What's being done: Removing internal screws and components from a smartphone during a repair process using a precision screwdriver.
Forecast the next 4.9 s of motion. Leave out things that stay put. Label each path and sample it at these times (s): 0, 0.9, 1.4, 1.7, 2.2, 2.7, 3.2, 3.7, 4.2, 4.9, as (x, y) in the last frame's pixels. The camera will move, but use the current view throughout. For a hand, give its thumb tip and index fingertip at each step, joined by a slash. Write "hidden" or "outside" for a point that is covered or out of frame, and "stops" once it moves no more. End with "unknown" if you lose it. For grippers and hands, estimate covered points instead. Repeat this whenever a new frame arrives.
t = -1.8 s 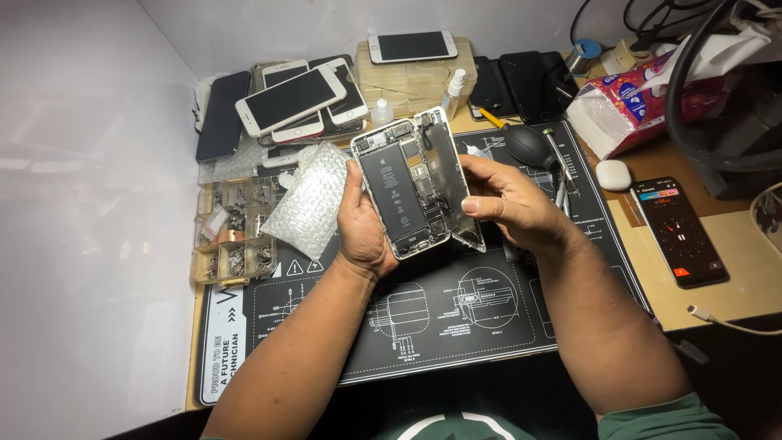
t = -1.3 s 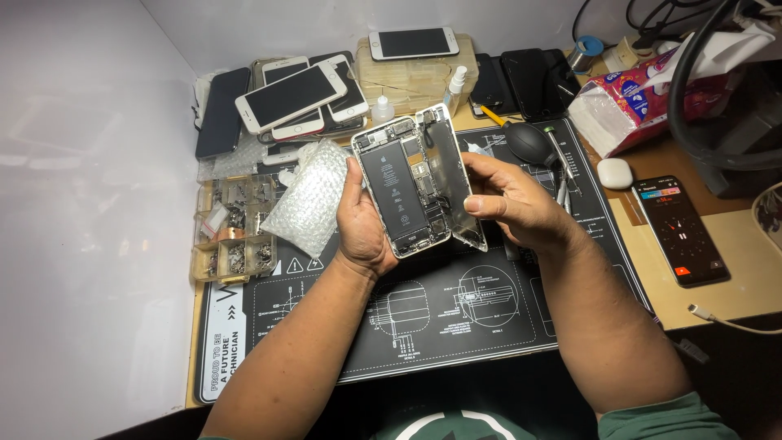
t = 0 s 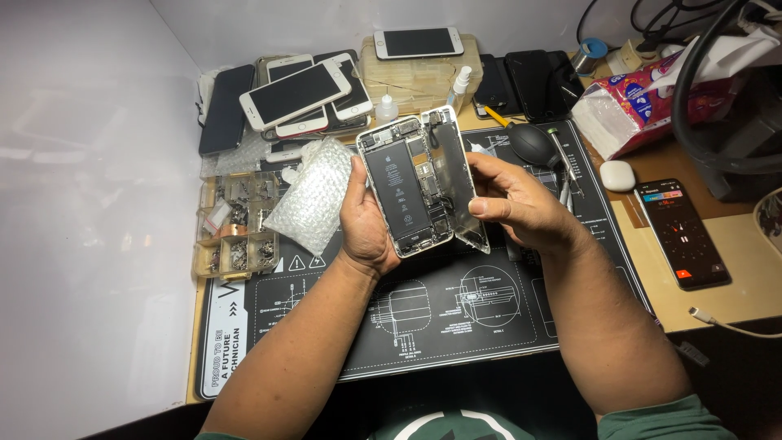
opened phone body with battery: (403, 187) (401, 191) (394, 196) (394, 197) (402, 202) (403, 203) (397, 201) (402, 203) stops
white phone screen assembly: (457, 177) (444, 178) (443, 170) (447, 171) stops
left hand: (361, 157)/(418, 142) (362, 156)/(426, 146) (351, 155)/(422, 149) (347, 155)/(420, 150) (363, 153)/(435, 152) (366, 157)/(442, 157) (361, 152)/(436, 152) (367, 156)/(442, 160) stops
right hand: (470, 205)/(437, 158) (458, 203)/(444, 164) (461, 177)/(457, 146) (466, 172)/(464, 143) (433, 210)/(430, 208) (429, 205)/(430, 207) (420, 208)/(421, 208) (427, 211)/(423, 211) (429, 216)/(439, 218) (432, 214)/(435, 219)

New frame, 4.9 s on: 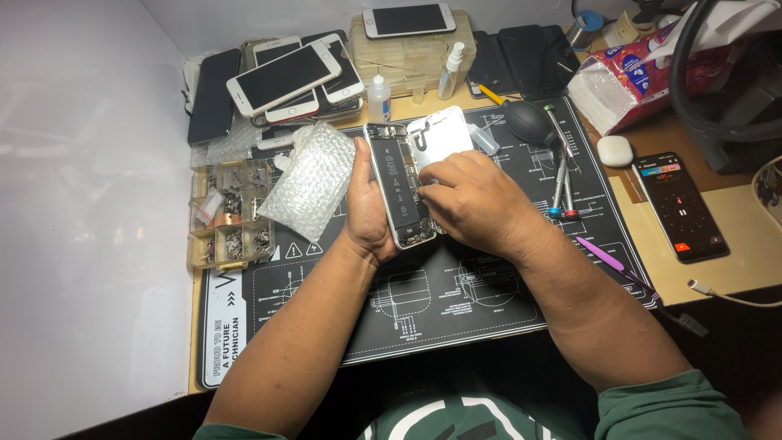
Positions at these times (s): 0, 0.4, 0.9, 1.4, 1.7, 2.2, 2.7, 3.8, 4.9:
opened phone body with battery: (400, 186) (399, 185) (396, 184) (397, 184) (396, 183) (389, 177) (277, 182) (264, 228) (275, 252)
white phone screen assembly: (444, 147) (443, 147) (442, 149) (442, 151) (442, 149) (444, 157) (451, 140) (439, 162) (360, 196)
bubble wrap pouch: (309, 181) (309, 181) (309, 181) (309, 181) (309, 181) (309, 181) (324, 180) (318, 199) (318, 199)
left hand: (359, 138)/(433, 141) (361, 143)/(433, 144) (358, 141)/(431, 143) (360, 139)/(434, 144) (353, 136)/(430, 135) (347, 128)/(417, 126) (289, 140)/(309, 150) (239, 188)/(274, 193) (271, 215)/(288, 219)
right hand: (427, 195)/(430, 199) (425, 191)/(430, 198) (417, 194)/(425, 199) (418, 191)/(429, 200) (420, 195)/(416, 185) (472, 149)/(464, 143) (475, 136)/(470, 133) (458, 156)/(451, 151) (379, 187)/(379, 189)

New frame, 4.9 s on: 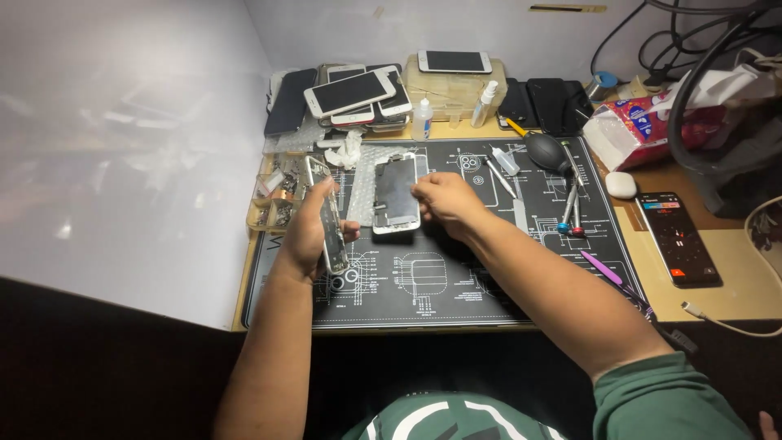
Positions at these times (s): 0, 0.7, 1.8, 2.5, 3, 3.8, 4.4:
opened phone body with battery: (328, 216) (297, 243) (335, 232) (442, 162) (445, 156) (456, 186) (455, 196)
white phone screen assembly: (396, 193) (372, 203) (357, 174) stops
bubble wrap pouch: (373, 177) (374, 168) (351, 158) (351, 158) (351, 158) (351, 158) hidden
left hand: (334, 180)/(339, 197) (290, 207)/(320, 210) (313, 188)/(359, 191) (413, 122)/(469, 128) (416, 118)/(463, 120) (441, 142)/(451, 165) (424, 145)/(432, 141)
right hand: (412, 188)/(412, 191) (393, 181)/(394, 191) (389, 179)/(388, 187) (466, 150)/(462, 142) (473, 152)/(468, 146) (480, 151)/(476, 164) (475, 155)/(472, 168)

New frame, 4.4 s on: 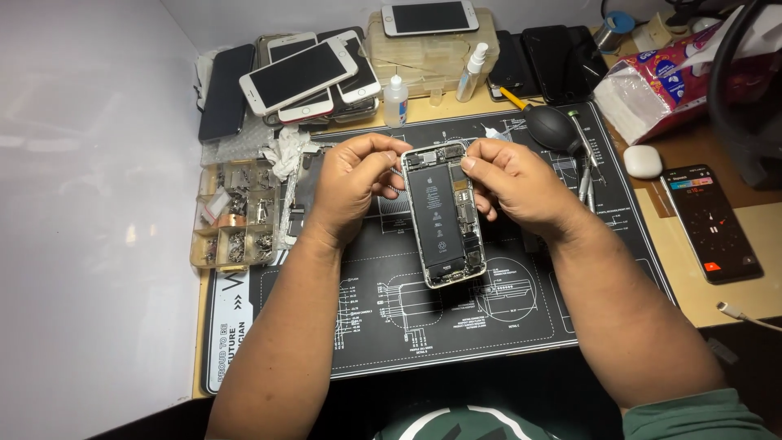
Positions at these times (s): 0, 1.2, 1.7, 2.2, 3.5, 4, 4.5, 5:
opened phone body with battery: (442, 215) (444, 249) (444, 241) stops
blue-capped precision screwdriver: (584, 187) (584, 187) (584, 187) (584, 187) (562, 197) (585, 135) (528, 111) (495, 124)
left hand: (396, 153)/(407, 146) (415, 196)/(418, 195) (414, 189)/(415, 185) (409, 190)/(410, 178) (397, 188)/(402, 180) (389, 181)/(403, 179) (372, 163)/(380, 157) (392, 172)/(398, 164)
right hand: (464, 160)/(461, 176) (525, 136)/(522, 143) (563, 131)/(554, 131) (606, 164)/(602, 161) (562, 183)/(585, 193) (582, 117)/(613, 77) (512, 115)/(513, 105) (480, 135)/(472, 133)

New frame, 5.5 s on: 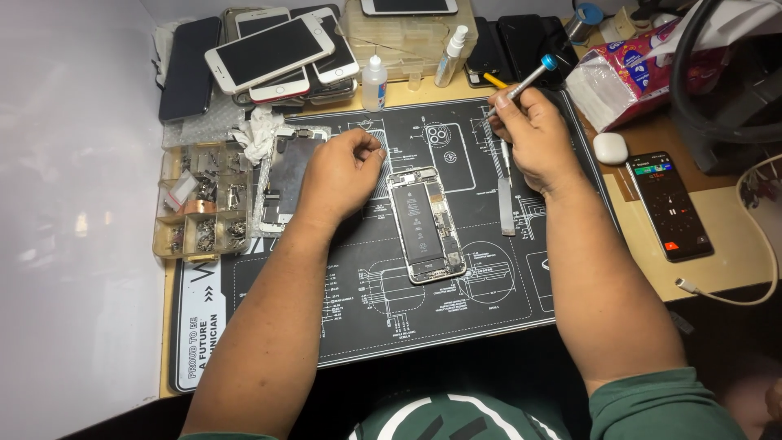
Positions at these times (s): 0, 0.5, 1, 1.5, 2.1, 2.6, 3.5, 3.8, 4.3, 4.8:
blue-capped precision screwdriver: (519, 88) (536, 89) (428, 142) (520, 104) (507, 76) (472, 71) (471, 72) (479, 74) (512, 68) (505, 79)
small clear dropper bottle: (491, 123) (491, 123) (491, 123) (492, 105) (493, 91) hidden hidden hidden (479, 92) (479, 91)
left hand: (376, 155)/(380, 149) (380, 168)/(395, 167) (398, 199)/(398, 172) (399, 189)/(396, 169) (398, 186)/(396, 171) (391, 186)/(394, 171) (385, 187)/(394, 171) (378, 184)/(394, 169) (373, 174)/(393, 166) (375, 175)/(392, 168)
right hand: (502, 96)/(492, 98) (509, 97)/(507, 89) (418, 165)/(436, 92) (517, 109)/(519, 116) (498, 77)/(507, 75) (463, 71)/(472, 73) (460, 80)/(473, 83) (462, 85)/(484, 74) (494, 72)/(519, 55) (487, 76)/(517, 75)

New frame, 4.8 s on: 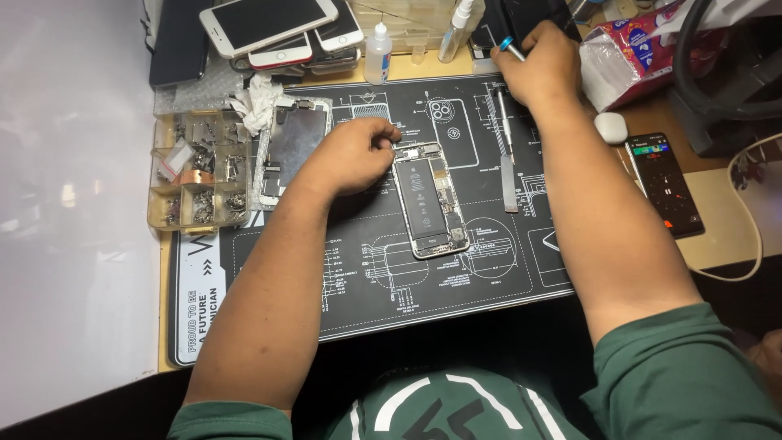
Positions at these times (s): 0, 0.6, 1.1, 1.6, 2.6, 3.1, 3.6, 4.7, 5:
blue-capped precision screwdriver: (516, 53) (492, 42) (483, 50) (484, 54) (449, 101) (433, 110) (427, 116) (430, 110) (437, 106)
small clear dropper bottle: (486, 66) (477, 63) hidden hidden (478, 39) stops
left hand: (383, 146)/(399, 141) (381, 150)/(399, 143) (382, 156)/(401, 142) (383, 157)/(401, 142) (401, 165)/(400, 149) (406, 185)/(401, 147) stops
right hand: (496, 49)/(526, 50) (483, 49)/(496, 41) (467, 54)/outside (464, 62)/(501, 9) (441, 114)/(462, 46) (431, 119)/(439, 63) (414, 128)/(414, 84) (420, 137)/(428, 67) (433, 128)/(442, 59)

